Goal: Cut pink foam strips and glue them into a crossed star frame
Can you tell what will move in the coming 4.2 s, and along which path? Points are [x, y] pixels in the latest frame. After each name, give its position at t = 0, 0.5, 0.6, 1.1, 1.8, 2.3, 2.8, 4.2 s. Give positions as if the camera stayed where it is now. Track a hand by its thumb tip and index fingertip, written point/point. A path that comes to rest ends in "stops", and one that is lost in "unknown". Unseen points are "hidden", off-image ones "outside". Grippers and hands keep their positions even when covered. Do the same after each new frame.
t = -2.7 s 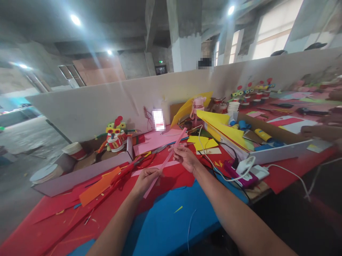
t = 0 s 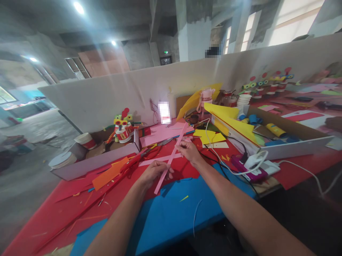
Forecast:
pink foam strip: [172, 158] [179, 150] [180, 148] [185, 141] [165, 147] [160, 152] [172, 144] [154, 156]
left hand: [172, 166]/[174, 172] [170, 167]/[173, 175] [170, 167]/[172, 175] [166, 162]/[166, 169] [165, 155]/[164, 164] [158, 152]/[161, 161] [145, 149]/[148, 154] [158, 152]/[158, 162]
right hand: [174, 145]/[180, 152] [181, 140]/[186, 146] [182, 138]/[186, 145] [188, 134]/[191, 141] [174, 146]/[175, 147] [172, 148]/[173, 151] [179, 142]/[179, 143] [176, 143]/[176, 149]

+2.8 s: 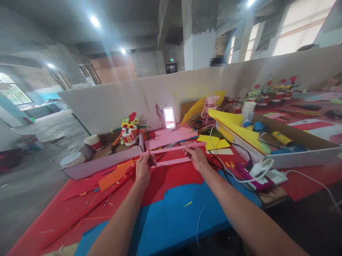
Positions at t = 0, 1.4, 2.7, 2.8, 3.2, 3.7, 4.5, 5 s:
pink foam strip: [176, 148] [159, 159] [179, 166] [179, 171] [173, 175] stops
left hand: [151, 152]/[153, 157] [163, 156]/[162, 166] [151, 167]/[149, 170] [152, 170]/[149, 173] [141, 157]/[141, 163] [141, 164]/[142, 158] [136, 160]/[135, 158] unknown
right hand: [183, 146]/[184, 148] [181, 147]/[181, 154] [202, 139]/[202, 139] [200, 140]/[199, 140] [171, 177]/[169, 176] [175, 163]/[174, 166] [175, 165]/[174, 167] [175, 166]/[175, 169]

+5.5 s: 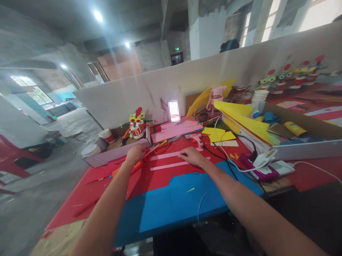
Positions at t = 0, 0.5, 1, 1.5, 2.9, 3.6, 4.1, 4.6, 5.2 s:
pink foam strip: [179, 164] [179, 164] [180, 164] [191, 154] [194, 156] [188, 163] [189, 162] [189, 151] [189, 156]
pink foam strip: [174, 154] [174, 154] [174, 154] [174, 154] hidden [135, 162] stops
red foam strip: hidden [125, 176] [141, 146] [150, 138] [188, 159] [183, 165] [180, 163] [191, 167] [192, 169]
right hand: [180, 156]/[180, 159] [180, 157]/[180, 160] [175, 167]/[175, 164] [183, 147]/[183, 144] [183, 139]/[181, 146] [173, 151]/[176, 153] [176, 154]/[179, 153] [180, 140]/[181, 146] [179, 144]/[177, 148]

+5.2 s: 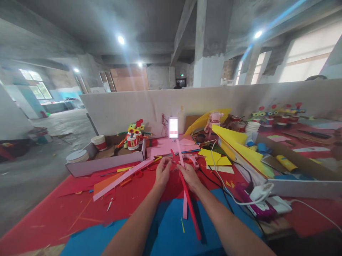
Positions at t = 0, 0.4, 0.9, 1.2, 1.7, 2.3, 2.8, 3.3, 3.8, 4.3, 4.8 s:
pink foam strip: [184, 178] [182, 182] [187, 185] [188, 183] [188, 189] stops
red foam strip: [187, 194] [184, 202] [164, 205] [163, 206] [153, 204] [153, 205] [156, 202] [159, 201] [180, 211] [178, 216] [177, 217]
left hand: [173, 161]/[172, 162] [172, 159]/[171, 165] [165, 157]/[168, 160] [162, 157]/[165, 160] [166, 157]/[166, 163] [168, 161]/[164, 168] [170, 160]/[166, 167] [171, 160]/[173, 166] [173, 159]/[180, 165] [98, 232]/[103, 218] [86, 241]/[91, 227]
right hand: [176, 163]/[173, 167] [168, 171]/[171, 177] [175, 165]/[170, 176] [175, 164]/[171, 174] [171, 170]/[171, 182] [169, 175]/[171, 184] [170, 175]/[171, 183] [173, 164]/[172, 175] [172, 170]/[175, 173] [172, 170]/[174, 175] [170, 171]/[173, 174]

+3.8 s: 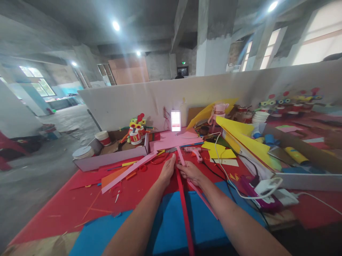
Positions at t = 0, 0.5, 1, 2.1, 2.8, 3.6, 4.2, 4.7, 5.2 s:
pink foam strip: [192, 182] [192, 182] [193, 183] [194, 180] [201, 179] [202, 178] [202, 181] stops
red foam strip: [183, 203] [182, 208] [181, 208] [179, 196] [161, 197] [160, 202] [165, 202] [163, 206] [161, 206]
pink hot glue gun: [195, 151] [195, 151] [195, 151] [195, 151] [195, 151] [195, 151] [194, 149] [196, 141] [191, 152]
left hand: [176, 154]/[183, 158] [108, 222]/[112, 209] [97, 230]/[100, 218] [163, 153]/[162, 156] [170, 154]/[168, 157] [182, 162]/[179, 165] [175, 157]/[172, 160] [176, 159]/[174, 162] [177, 160]/[175, 163]
right hand: [175, 164]/[178, 167] [175, 164]/[176, 169] [173, 165]/[176, 168] [175, 158]/[178, 163] [179, 157]/[179, 162] [182, 159]/[183, 162] [193, 152]/[194, 154] [200, 150]/[201, 144] [187, 156]/[193, 164]

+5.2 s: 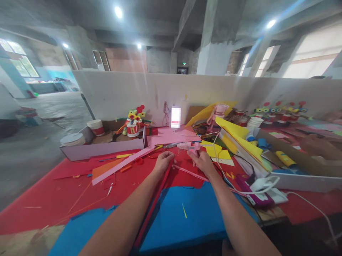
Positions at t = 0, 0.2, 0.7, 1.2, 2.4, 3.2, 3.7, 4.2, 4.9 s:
pink hot glue gun: [190, 148] [190, 149] [190, 149] [189, 150] [189, 150] [190, 150] [190, 149] [191, 149] [200, 149]
right hand: [188, 152]/[192, 160] [187, 154]/[191, 160] [188, 155]/[190, 159] [188, 155]/[193, 160] [187, 155]/[191, 159] [188, 155]/[191, 158] [188, 154]/[193, 160] [189, 153]/[192, 160] [199, 151]/[205, 149]

